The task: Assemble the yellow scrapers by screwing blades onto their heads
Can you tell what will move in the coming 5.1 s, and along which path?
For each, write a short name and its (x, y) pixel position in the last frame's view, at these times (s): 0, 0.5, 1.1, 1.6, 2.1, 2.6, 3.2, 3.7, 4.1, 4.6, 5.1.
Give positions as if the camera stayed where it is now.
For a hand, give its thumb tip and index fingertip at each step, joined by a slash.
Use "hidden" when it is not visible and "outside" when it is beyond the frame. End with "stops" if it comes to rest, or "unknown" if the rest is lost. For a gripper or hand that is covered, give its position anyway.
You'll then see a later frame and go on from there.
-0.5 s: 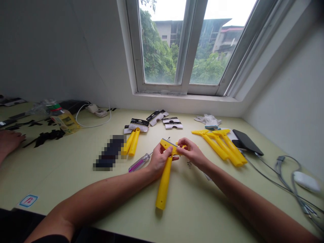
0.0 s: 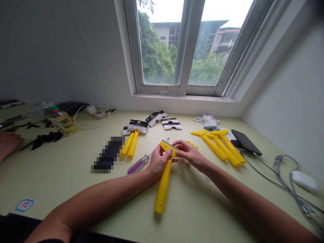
yellow scraper with blade: (165, 175) (164, 177) (166, 171) (165, 177) (161, 172) (161, 162) (165, 164) (165, 166) (165, 167) (160, 156) (143, 135)
left hand: (174, 148)/(172, 146) (175, 149)/(173, 149) (171, 146)/(162, 135) (179, 158)/(188, 153) (176, 151)/(178, 151) (171, 140)/(168, 141) (172, 143)/(171, 143) (174, 145)/(172, 144) (175, 145)/(174, 145) (166, 135)/(165, 135) (146, 118)/(144, 117)
right hand: (175, 153)/(173, 147) (178, 155)/(174, 150) (181, 152)/(177, 148) (178, 150)/(176, 148) (184, 137)/(174, 143) (182, 155)/(181, 160) (175, 141)/(174, 143) (172, 143)/(172, 144) (173, 143)/(174, 139) (181, 129)/(180, 131) (146, 168)/(139, 161)

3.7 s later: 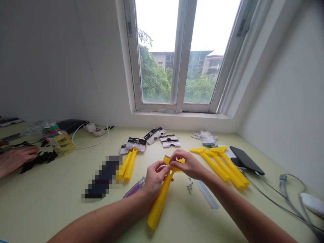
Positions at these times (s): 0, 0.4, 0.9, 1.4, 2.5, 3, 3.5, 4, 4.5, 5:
yellow scraper with blade: (164, 191) (164, 192) (159, 178) (141, 155) (158, 185) (158, 186) (157, 187) stops
purple-handled screwdriver: (141, 184) (141, 184) (143, 182) (146, 181) (199, 145) (194, 145) (189, 148) (196, 145) (194, 151) (195, 152)
left hand: (172, 165)/(171, 165) (173, 167)/(172, 165) (164, 155)/(163, 155) (144, 137)/(143, 136) (167, 162)/(166, 163) (168, 163)/(166, 164) (166, 162)/(165, 164) (165, 162)/(161, 164) stops
right hand: (171, 163)/(171, 165) (172, 163)/(173, 159) (179, 148)/(178, 149) (143, 193)/(136, 185) (199, 143)/(202, 137) (195, 142)/(198, 138) (198, 149)/(198, 125) (208, 141)/(202, 129) (202, 145)/(201, 138) (204, 149)/(202, 138)

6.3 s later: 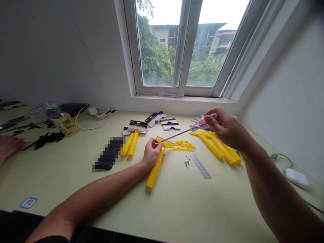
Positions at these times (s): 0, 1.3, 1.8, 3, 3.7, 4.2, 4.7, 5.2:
yellow scraper with blade: (157, 163) (157, 163) (157, 164) (162, 165) (160, 163) (159, 160) (155, 156) (156, 156)
purple-handled screwdriver: (195, 127) (194, 129) (195, 130) (208, 128) (197, 122) (192, 139) (193, 141) (193, 141)
left hand: (164, 142)/(159, 144) (164, 142)/(159, 144) (165, 142)/(160, 144) (166, 143)/(162, 142) (163, 140)/(160, 142) (161, 138)/(158, 139) (157, 135)/(156, 135) (161, 138)/(160, 139)
right hand: (205, 122)/(204, 116) (205, 129)/(203, 120) (206, 133)/(205, 125) (210, 128)/(211, 124) (202, 121)/(206, 120) (196, 141)/(197, 139) (167, 150)/(165, 152) (170, 150)/(169, 152)

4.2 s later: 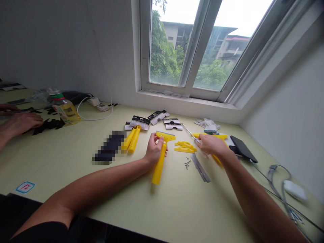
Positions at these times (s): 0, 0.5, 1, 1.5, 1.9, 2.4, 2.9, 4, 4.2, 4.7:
yellow scraper with blade: (161, 158) (157, 154) (157, 154) (161, 151) (168, 148) (168, 150) (168, 149) (160, 150) stops
left hand: (164, 136)/(161, 137) (161, 133)/(159, 133) (164, 136)/(163, 137) (172, 138)/(174, 138) (174, 151)/(180, 145) (173, 154)/(178, 150) (172, 154)/(180, 144) (172, 140)/(169, 138) stops
right hand: (199, 143)/(199, 142) (168, 149)/(166, 151) (172, 150)/(171, 152) (187, 130)/(186, 133) (187, 134)/(185, 135) (181, 140)/(179, 141) (180, 141)/(180, 136) (189, 156)/(187, 158) (191, 157)/(188, 158) (190, 152)/(185, 151)

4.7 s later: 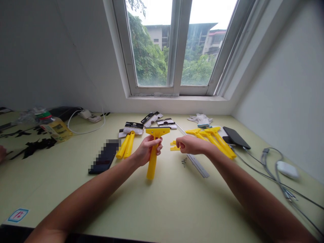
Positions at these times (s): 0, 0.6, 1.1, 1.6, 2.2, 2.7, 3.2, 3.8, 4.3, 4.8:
purple-handled screwdriver: (182, 131) (182, 131) (182, 131) (182, 131) (182, 131) (182, 131) (193, 133) (189, 139) (218, 103) (208, 119)
left hand: (162, 141)/(161, 139) (162, 142)/(161, 140) (164, 144)/(165, 141) (164, 145)/(165, 141) (166, 144)/(166, 145) (163, 141)/(161, 141) stops
right hand: (184, 150)/(179, 149) (175, 140)/(176, 138) (172, 135)/(171, 133) (169, 136)/(170, 135) (170, 136)/(170, 127) (182, 129)/(181, 130) (195, 136)/(195, 130) (191, 144)/(194, 147) (224, 103)/(230, 97) (221, 114)/(224, 106)

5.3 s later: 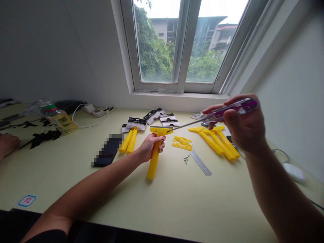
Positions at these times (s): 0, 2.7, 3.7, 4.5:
purple-handled screwdriver: (214, 116) (218, 123) (196, 123) (189, 121)
left hand: (165, 139)/(164, 139) (165, 132)/(160, 138) (164, 137)/(160, 138) (160, 137)/(156, 139)
right hand: (225, 113)/(230, 105) (238, 122)/(248, 109) (203, 129)/(206, 117) (198, 115)/(197, 112)

